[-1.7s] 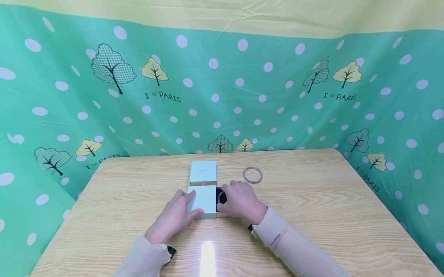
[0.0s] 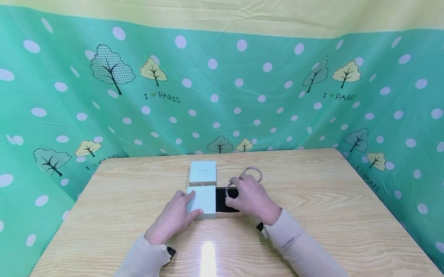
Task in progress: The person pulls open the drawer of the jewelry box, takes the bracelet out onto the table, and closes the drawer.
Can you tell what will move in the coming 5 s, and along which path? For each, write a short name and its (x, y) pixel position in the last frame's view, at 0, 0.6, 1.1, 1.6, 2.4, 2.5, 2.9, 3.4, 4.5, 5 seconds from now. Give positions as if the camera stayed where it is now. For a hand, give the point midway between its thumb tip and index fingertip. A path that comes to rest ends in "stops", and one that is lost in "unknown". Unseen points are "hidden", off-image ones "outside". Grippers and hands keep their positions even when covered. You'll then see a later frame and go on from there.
mauve bangle bracelet: (234, 191) (243, 188) (249, 188) (255, 190) (257, 195) (257, 196) (257, 198) stops
right hand: (227, 192) (236, 188) (242, 187) (248, 190) (249, 196) (249, 197) (250, 202) (251, 204) stops

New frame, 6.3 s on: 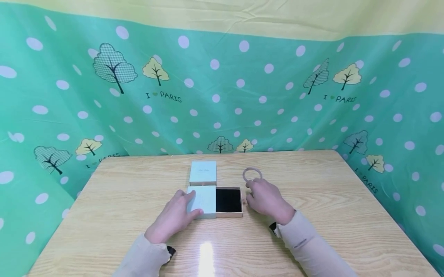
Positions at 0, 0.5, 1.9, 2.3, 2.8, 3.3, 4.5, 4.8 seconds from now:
right hand: (246, 192) (243, 195) (240, 200) (238, 200) (236, 198) (234, 198) (231, 203) (231, 203)

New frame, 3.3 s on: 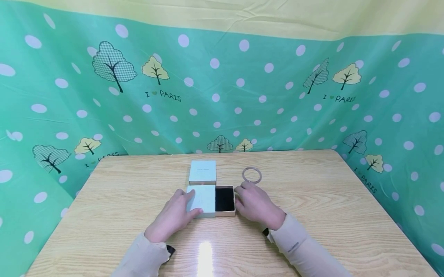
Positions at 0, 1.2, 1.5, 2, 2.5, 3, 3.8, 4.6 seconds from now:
right hand: (234, 198) (231, 203) (230, 203) (229, 202) (228, 203) (227, 203) (223, 203) (220, 203)

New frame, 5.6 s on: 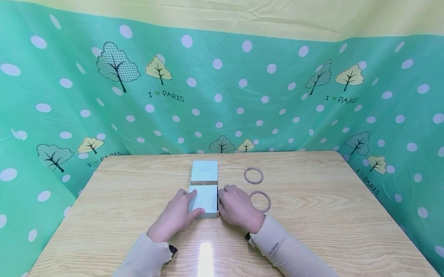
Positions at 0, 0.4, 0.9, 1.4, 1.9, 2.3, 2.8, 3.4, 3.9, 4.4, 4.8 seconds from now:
left hand: (196, 201) (196, 201) (196, 201) (196, 201) (196, 202) (193, 207) (189, 212) stops
right hand: (219, 202) (217, 203) (217, 203) (217, 204) (217, 199) (211, 193) (209, 193) (209, 195) (210, 200) stops

